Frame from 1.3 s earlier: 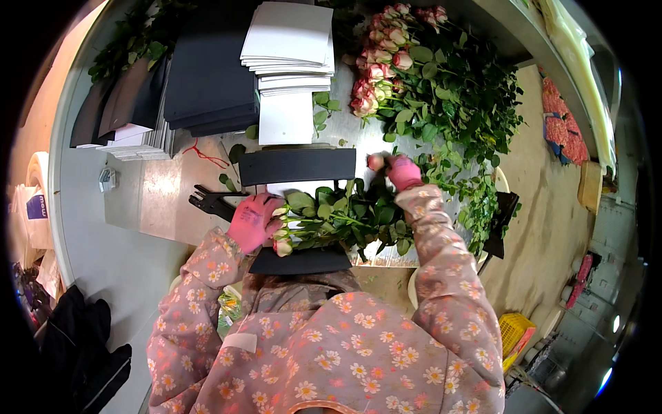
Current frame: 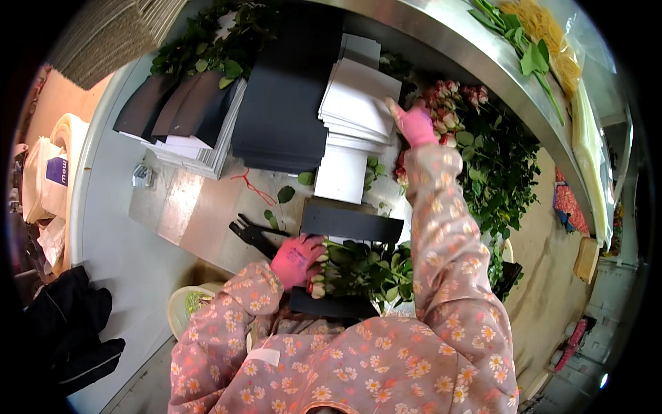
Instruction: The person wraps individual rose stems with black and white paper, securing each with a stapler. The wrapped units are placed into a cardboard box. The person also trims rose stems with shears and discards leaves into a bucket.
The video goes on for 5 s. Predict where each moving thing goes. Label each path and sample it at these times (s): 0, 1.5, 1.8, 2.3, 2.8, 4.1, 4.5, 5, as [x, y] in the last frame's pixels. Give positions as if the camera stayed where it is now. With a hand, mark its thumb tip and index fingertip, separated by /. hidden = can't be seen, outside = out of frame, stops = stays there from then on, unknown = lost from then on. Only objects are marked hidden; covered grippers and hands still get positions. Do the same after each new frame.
black wrapping sheet: [352, 224] [352, 224] [352, 224] [330, 246] [321, 262] [342, 258] stops
bunch of leafy roses: [364, 271] [379, 294] [379, 294] [379, 294] [379, 294] [413, 291] [407, 297] [437, 289]
white paper card: [360, 95] [345, 265] [339, 261] [341, 279] [327, 292] hidden hidden hidden
black plier stapler: [255, 235] [255, 235] [255, 235] [255, 235] [255, 235] [255, 235] [308, 259] [378, 287]
left hand: [318, 270]/[323, 250] [295, 257]/[300, 241] [333, 283]/[346, 271] [336, 281]/[348, 269] [294, 314]/[302, 299] [324, 296]/[347, 287] [330, 294]/[350, 286] [322, 295]/[344, 287]
right hand: [386, 101]/[414, 107] [375, 271]/[381, 265] [363, 264]/[373, 259] [341, 258]/[335, 257] [327, 276]/[324, 252] [253, 314]/[248, 307] [263, 334]/[259, 309] [388, 306]/[390, 291]

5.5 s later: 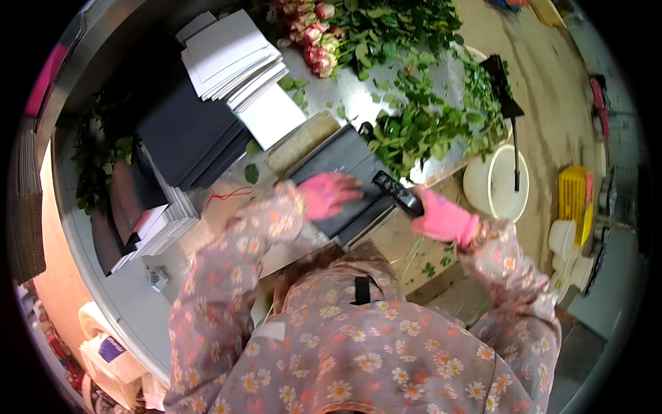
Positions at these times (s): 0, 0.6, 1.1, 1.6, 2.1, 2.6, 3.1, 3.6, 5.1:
black wrapping sheet: [343, 176] [354, 185] [372, 168] [434, 131] [435, 139] [450, 136] [458, 135] [419, 113] [416, 116]
bunch of leafy roses: [412, 135] [407, 149] [484, 106] [521, 93] [494, 103] [503, 98] [501, 96] [488, 100] [482, 115]
black plier stapler: [398, 194] [316, 233] [414, 212] [499, 169] [444, 88] [448, 107] [443, 107] [482, 150] [447, 176]
left hand: [339, 208]/[360, 192] [335, 193]/[359, 193] [350, 208]/[335, 210] [406, 154]/[395, 152] [431, 114]/[419, 109] [445, 127]/[436, 123] [442, 124]/[437, 115] [437, 138]/[435, 141] [435, 168]/[429, 164]
right hand: [415, 224]/[411, 203] [305, 242]/[320, 229] [405, 221]/[410, 223] [501, 186]/[500, 184] [465, 96]/[455, 82] [469, 103]/[447, 94] [461, 100]/[447, 97] [499, 154]/[490, 148] [457, 194]/[451, 181]

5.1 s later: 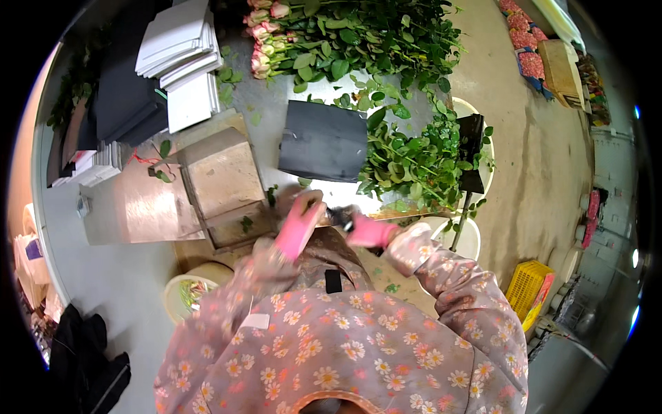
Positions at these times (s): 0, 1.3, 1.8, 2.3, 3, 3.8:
black wrapping sheet: [324, 141] [317, 127] [317, 128] [352, 130] [348, 135] [364, 146]
bunch of leafy roses: [409, 164] [433, 154] [428, 153] [457, 170] [437, 137] [451, 160]
black plier stapler: [342, 217] [163, 190] stops
long-handled stem cutter: [471, 176] [471, 176] [443, 183] [573, 190] [461, 178] [477, 172]
left hand: [320, 204]/[320, 197] [391, 185]/[404, 143] [394, 162]/[401, 145] [427, 173]/[440, 156] [438, 143]/[435, 138] [432, 161]/[439, 153]
right hand: [346, 241]/[352, 223] [428, 176]/[427, 170] [437, 258]/[440, 256] [611, 238]/[610, 233] [443, 262]/[442, 260] [550, 58]/[545, 51]

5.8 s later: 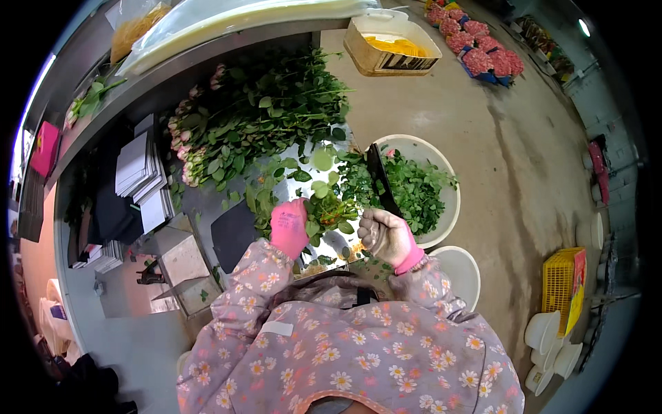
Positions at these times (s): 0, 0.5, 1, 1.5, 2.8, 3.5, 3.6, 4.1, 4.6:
black wrapping sheet: [234, 236] [224, 246] [181, 250] [75, 239] [71, 248] stops
bunch of leafy roses: [316, 211] [260, 152] [133, 225] [75, 196] [79, 207] stops
black wrapping sheet: [112, 197] [112, 197] [112, 197] [112, 197] [217, 270] [220, 273] [234, 259] [211, 266] [219, 290]
white paper card: [132, 160] [132, 160] [132, 160] [132, 160] [156, 155] [200, 176] [202, 171] [187, 239] [194, 265]
left hand: [315, 223]/[305, 204] [275, 167]/[245, 165] [111, 272]/[111, 257] [119, 336]/[120, 330] [203, 285]/[206, 269] [199, 292]/[209, 286] [212, 281]/[220, 279] [190, 286]/[190, 269] [175, 292]/[175, 286]
right hand: [374, 210]/[366, 213] [319, 296]/[298, 262] [183, 240]/[174, 191] [71, 229]/[77, 230] [159, 146]/[168, 143] [211, 189]/[211, 182] [220, 197]/[216, 191] [195, 232]/[203, 222] [199, 257]/[216, 255]

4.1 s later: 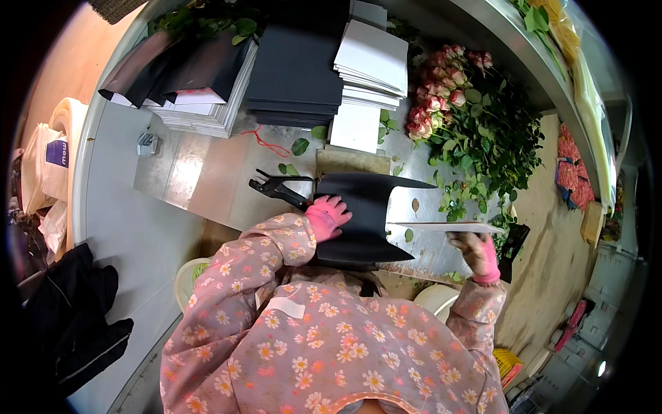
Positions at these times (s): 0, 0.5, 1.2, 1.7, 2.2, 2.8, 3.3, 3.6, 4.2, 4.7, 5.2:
black wrapping sheet: [360, 217] [359, 246] [358, 248] [364, 246] [366, 160] stops
white paper card: [445, 227] [354, 211] [344, 216] [345, 220] [357, 220] [340, 203] [342, 194] stops
single pink rose stem: hidden hidden hidden [478, 115] [475, 121] [409, 224] [357, 228] [352, 231] [375, 237] [382, 239] [383, 240]
pair of pink roses: hidden hidden hidden hidden hidden hidden hidden hidden [496, 99] [501, 104] [481, 104]
left hand: [339, 232]/[350, 214] [313, 228]/[309, 217] [364, 203]/[368, 193] [357, 217]/[366, 202] [354, 212]/[363, 195] [354, 209]/[367, 192] [335, 240]/[335, 227] [329, 241]/[333, 225] [327, 243]/[322, 230] stops
right hand: [468, 234]/[461, 220] [369, 209]/[379, 214] [355, 213]/[371, 217] [386, 202]/[389, 191] [463, 113]/[465, 106] [393, 229]/[393, 222] [346, 237]/[346, 230] [343, 177]/[346, 172] [484, 91]/[493, 85] [495, 95]/[497, 88] [474, 108]/[474, 83]

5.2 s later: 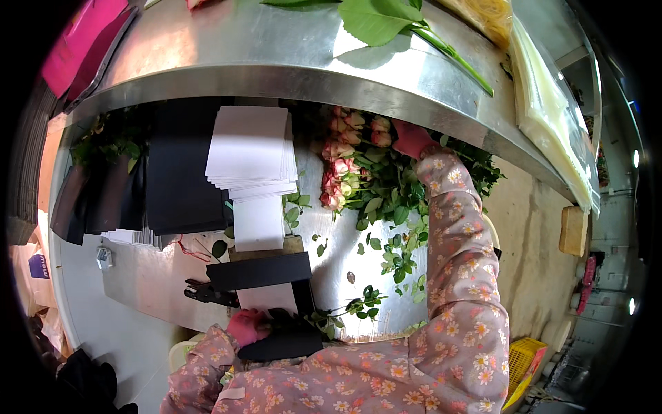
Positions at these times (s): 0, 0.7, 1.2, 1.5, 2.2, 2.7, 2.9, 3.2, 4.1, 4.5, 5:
white paper card: [248, 142] [248, 142] [248, 142] [248, 142] [248, 142] [248, 142] [248, 142] [248, 142] [248, 142] [256, 137] [279, 161]
single pink rose stem: [323, 319] [291, 327] [294, 324] [295, 322] [309, 323] [309, 323] [309, 323] [312, 319] [308, 319] stops
pair of pink roses: [405, 137] [336, 313] [304, 304] [301, 312] [332, 307] [335, 306] [334, 308] [331, 309] [305, 308] [306, 306] [308, 303]
small bunch of pink roses: hidden hidden hidden hidden [386, 149] [441, 157] [472, 172] [483, 201] [315, 279] [309, 287] [310, 282]
left hand: [268, 333]/[263, 321] [268, 326]/[266, 312] [267, 319]/[250, 296] [266, 320]/[262, 298] [263, 320]/[259, 301] [260, 322]/[256, 304] [261, 316]/[257, 298] [259, 317]/[256, 301] [256, 303]/[254, 285] stops
right hand: [398, 144]/[392, 115] [314, 317]/[305, 299] [281, 312]/[273, 294] [280, 273]/[278, 267] [379, 131]/[377, 118] [420, 167]/[436, 149] [460, 174]/[481, 156] [446, 260]/[472, 226] [261, 295]/[256, 286] [288, 133]/[313, 131] [328, 152]/[328, 158]

